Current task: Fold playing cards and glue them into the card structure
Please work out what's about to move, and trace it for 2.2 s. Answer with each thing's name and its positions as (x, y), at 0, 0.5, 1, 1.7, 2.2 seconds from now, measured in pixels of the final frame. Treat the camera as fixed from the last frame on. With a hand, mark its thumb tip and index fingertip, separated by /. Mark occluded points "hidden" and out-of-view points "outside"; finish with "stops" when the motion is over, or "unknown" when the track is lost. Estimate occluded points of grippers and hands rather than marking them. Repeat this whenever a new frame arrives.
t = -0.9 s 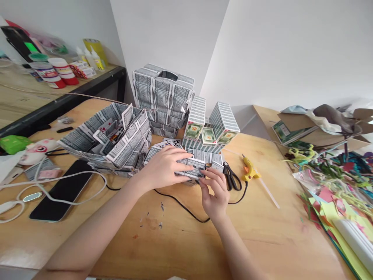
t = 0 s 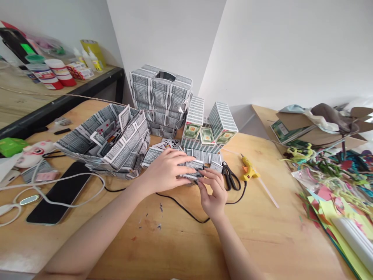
left hand: (191, 180)/(195, 174) (190, 179)/(196, 165) stops

